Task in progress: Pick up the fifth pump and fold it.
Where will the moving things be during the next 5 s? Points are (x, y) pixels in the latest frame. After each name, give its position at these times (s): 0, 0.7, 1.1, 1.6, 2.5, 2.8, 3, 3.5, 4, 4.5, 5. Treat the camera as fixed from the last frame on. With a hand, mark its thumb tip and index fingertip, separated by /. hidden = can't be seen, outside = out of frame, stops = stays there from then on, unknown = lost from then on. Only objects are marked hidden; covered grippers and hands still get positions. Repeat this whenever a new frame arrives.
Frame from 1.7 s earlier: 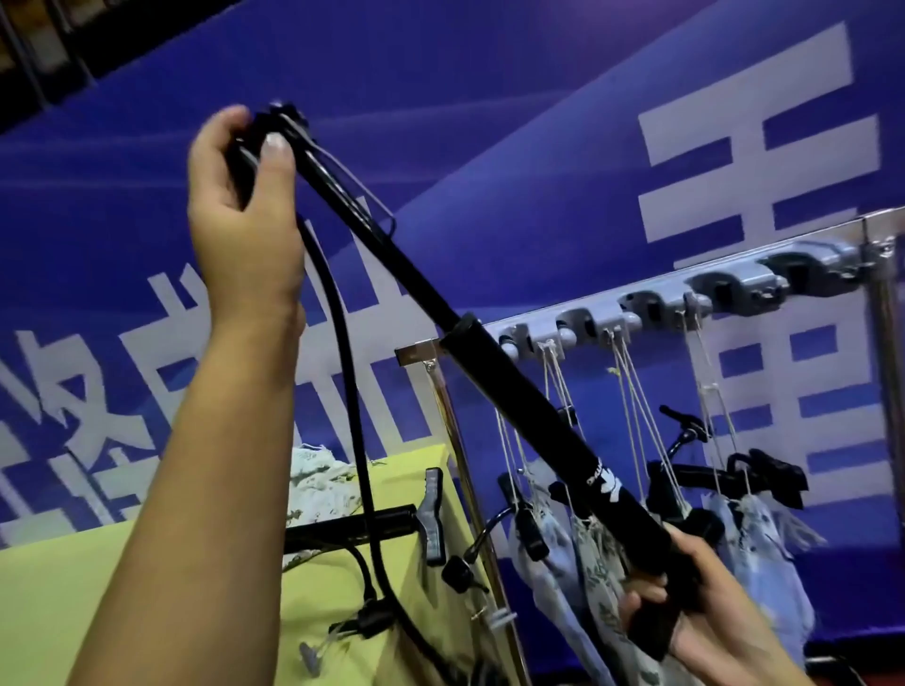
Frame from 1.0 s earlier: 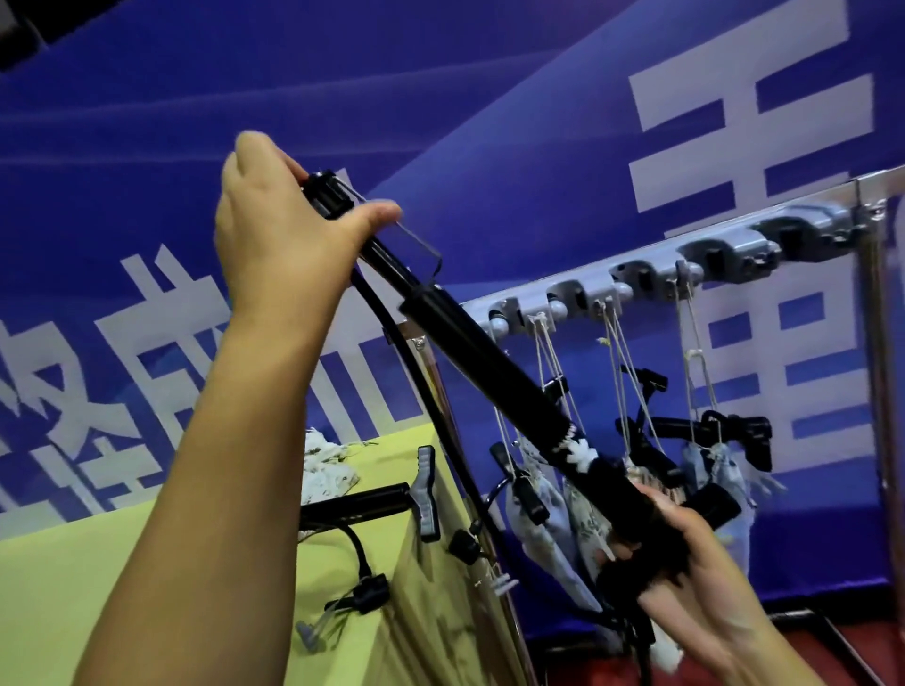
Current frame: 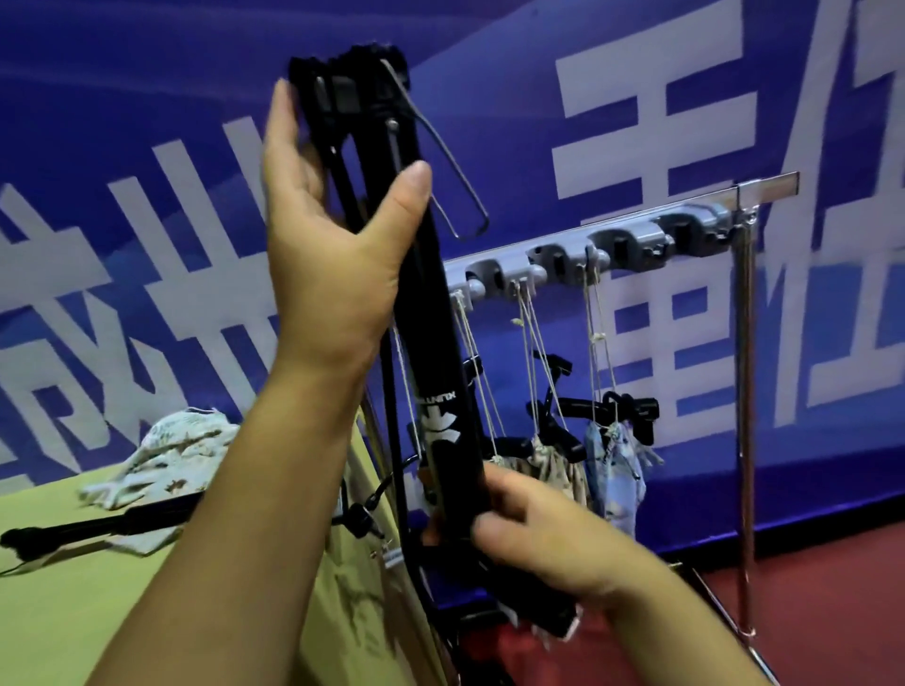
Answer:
black hand pump with hose: (431, 339) (605, 313) (637, 341) (674, 517) (493, 658) (431, 559) (413, 515) (414, 413) (449, 425) (415, 608) outside
left hand: (413, 167)/(284, 103) (492, 492)/(507, 547) (514, 508)/(517, 571) (508, 507)/(531, 451) (477, 446)/(498, 461) (358, 423)/(361, 448) (261, 419)/(266, 424) (278, 429)/(279, 428) (229, 394)/(238, 396) (331, 477)/(334, 475) (273, 602)/(312, 537)
right hand: (443, 493)/(430, 461) (558, 403)/(516, 422) (509, 439)/(527, 442) (584, 461)/(553, 470) (401, 526)/(389, 565) (379, 446)/(354, 454) (383, 425)/(374, 448) (385, 426)/(381, 451) (408, 444)/(394, 463) (365, 464)/(350, 489) (338, 505)/(307, 512)

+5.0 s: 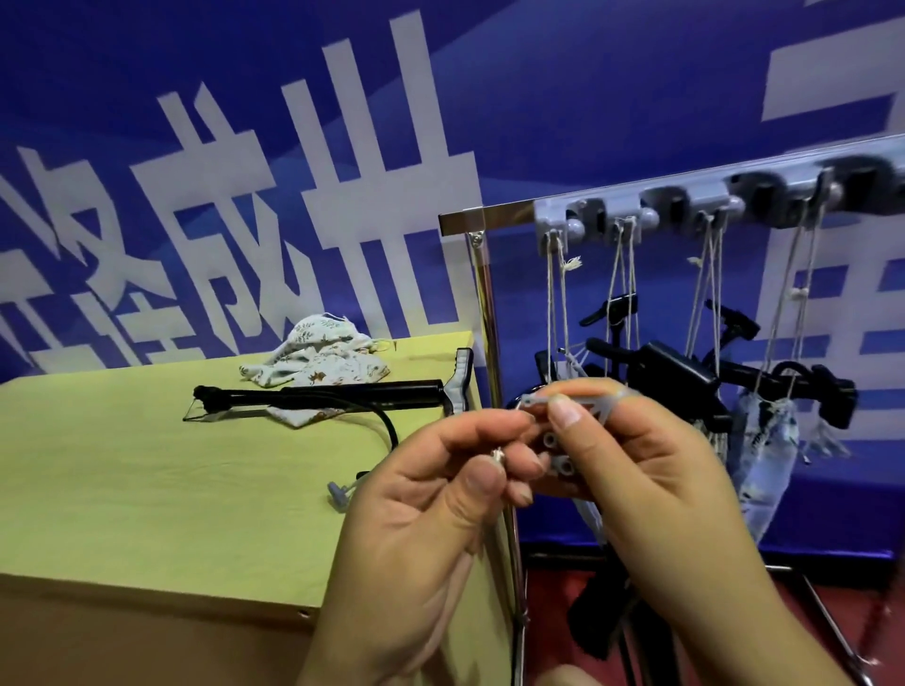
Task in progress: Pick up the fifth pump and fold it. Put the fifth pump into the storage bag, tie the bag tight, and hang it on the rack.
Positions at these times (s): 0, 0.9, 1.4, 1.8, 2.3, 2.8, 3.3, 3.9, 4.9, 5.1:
black hand pump with hose: (636, 608) (626, 606) (619, 612) (624, 621) (651, 561) (573, 489) (501, 322) (517, 296) (621, 255) (747, 274)
white patterned drawstring bag: (325, 369) (325, 369) (325, 369) (325, 369) (325, 369) (325, 369) (325, 369) (336, 339) (493, 422) (596, 509)
small metal inflation needle: (499, 457) (499, 447) (498, 442) (503, 445) (523, 225) hidden hidden hidden hidden hidden
left hand: (517, 473)/(530, 427) (509, 440)/(534, 442) (519, 468)/(504, 421) (517, 469)/(512, 440) (659, 549)/(603, 437) (617, 416)/(606, 424) (394, 253)/(436, 302) (323, 328)/(316, 326) (440, 431)/(439, 371) (541, 506)/(559, 451)
right hand: (549, 403)/(521, 403) (524, 436)/(496, 432) (533, 442)/(497, 435) (520, 457)/(497, 477) (552, 234)/(510, 272) (726, 215)/(611, 320) (507, 428)/(500, 385) (500, 379)/(506, 356) (553, 383)/(565, 352) (672, 418)/(664, 378)

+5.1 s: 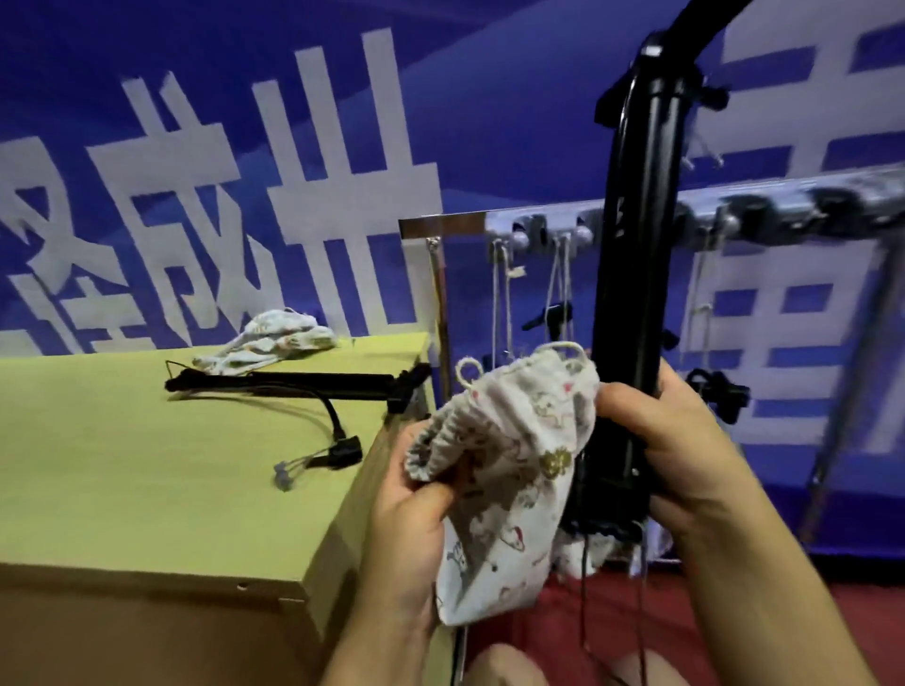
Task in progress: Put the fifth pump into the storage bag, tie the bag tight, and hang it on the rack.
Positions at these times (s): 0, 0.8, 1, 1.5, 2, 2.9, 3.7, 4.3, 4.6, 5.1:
black hand pump with hose: (633, 283) (831, 250) (752, 271) (676, 303) (887, 267) outside (808, 322) (610, 403) (574, 414) (590, 446)
white patterned drawstring bag: (506, 474) (559, 485) (566, 482) (647, 539) (623, 531) (625, 527) (626, 522) (657, 526) (638, 527) (599, 543)
left hand: (468, 480)/(481, 427) (500, 447)/(516, 451) (528, 402)/(549, 401) (610, 437)/(612, 411) (464, 458)/(463, 453) (547, 429)/(541, 425) (579, 438)/(610, 438) (647, 425)/(640, 406) (602, 411)/(551, 385) (583, 439)/(571, 371)
right hand: (573, 399)/(572, 368) (696, 397)/(722, 364) (669, 420)/(694, 388) (624, 450)/(638, 404) (755, 403)/(790, 382) (893, 360)/(862, 358) (665, 415)/(716, 382) (565, 523)/(567, 474) (664, 491)/(685, 443) (621, 444)/(611, 439)

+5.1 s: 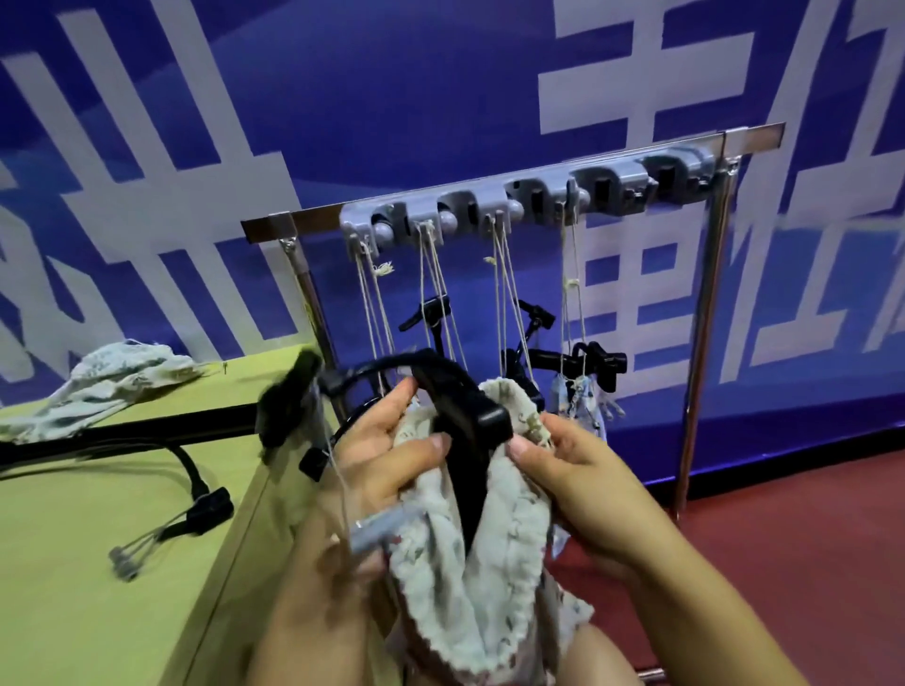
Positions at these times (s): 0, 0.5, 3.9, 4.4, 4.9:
black hand pump with hose: (467, 453) (440, 486) (478, 470) (448, 454) (540, 487)
white patterned drawstring bag: (481, 566) (568, 531) (462, 532) (484, 577) (562, 536)
left hand: (455, 450)/(438, 375) (340, 463)/(342, 478) unknown
right hand: (498, 443)/(489, 438) (612, 388)/(596, 392) (635, 368)/(592, 341) (687, 359)/(606, 366) (646, 163)/(597, 277)

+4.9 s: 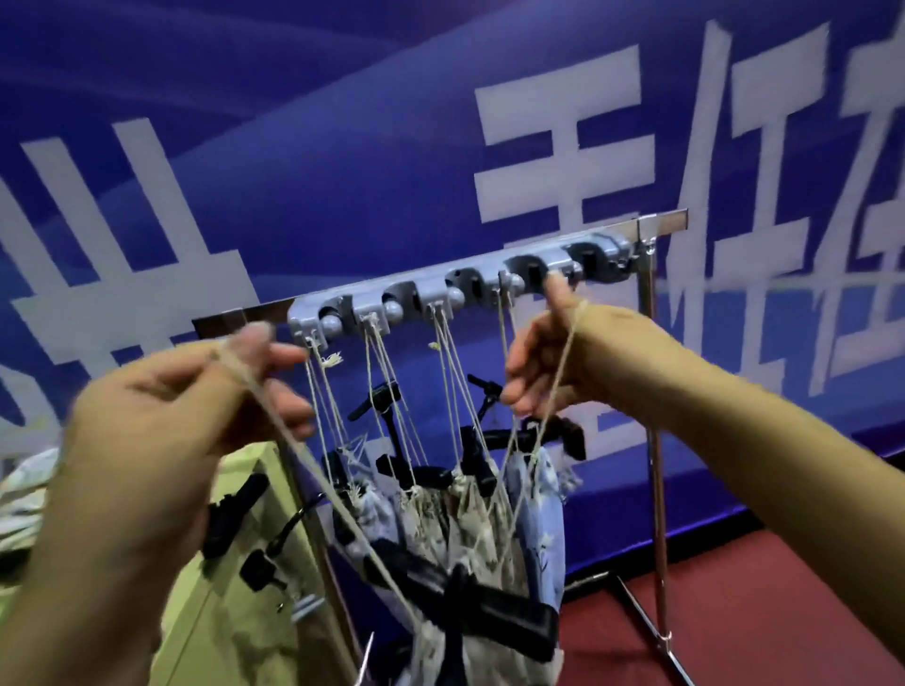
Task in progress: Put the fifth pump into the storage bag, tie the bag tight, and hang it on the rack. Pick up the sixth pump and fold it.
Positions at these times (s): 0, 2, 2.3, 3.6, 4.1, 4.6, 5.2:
black hand pump with hose: (460, 601) hidden hidden hidden hidden (514, 512) (514, 512)
black hand pump with hose: (226, 521) (226, 521) (226, 521) hidden hidden hidden outside
white patterned drawstring bag: (481, 658) hidden hidden hidden hidden (533, 643) (533, 643)

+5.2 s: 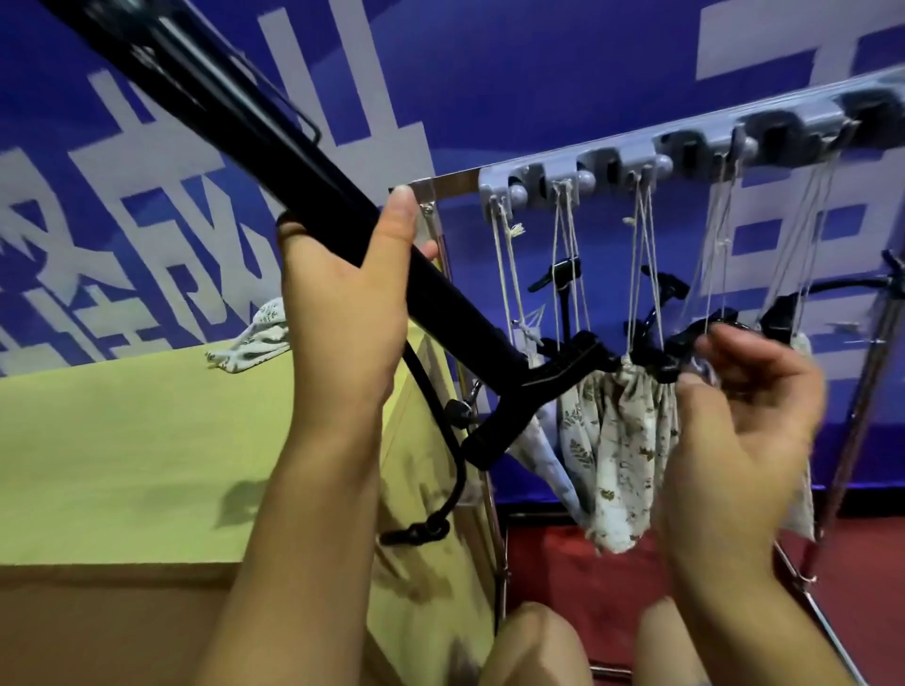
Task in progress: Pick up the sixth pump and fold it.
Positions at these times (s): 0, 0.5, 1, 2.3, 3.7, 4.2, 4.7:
black hand pump with hose: (332, 212) (548, 193) (713, 171) (798, 349) (593, 397) (576, 405) (540, 446)
left hand: (402, 185)/(377, 200) (522, 311)/(529, 291) (540, 392)/(578, 443) (563, 340)/(570, 383) (565, 385)/(579, 402) unknown
right hand: (670, 372)/(719, 331) (539, 361)/(562, 304) (616, 306)/(624, 298) (754, 337)/(721, 350) unknown

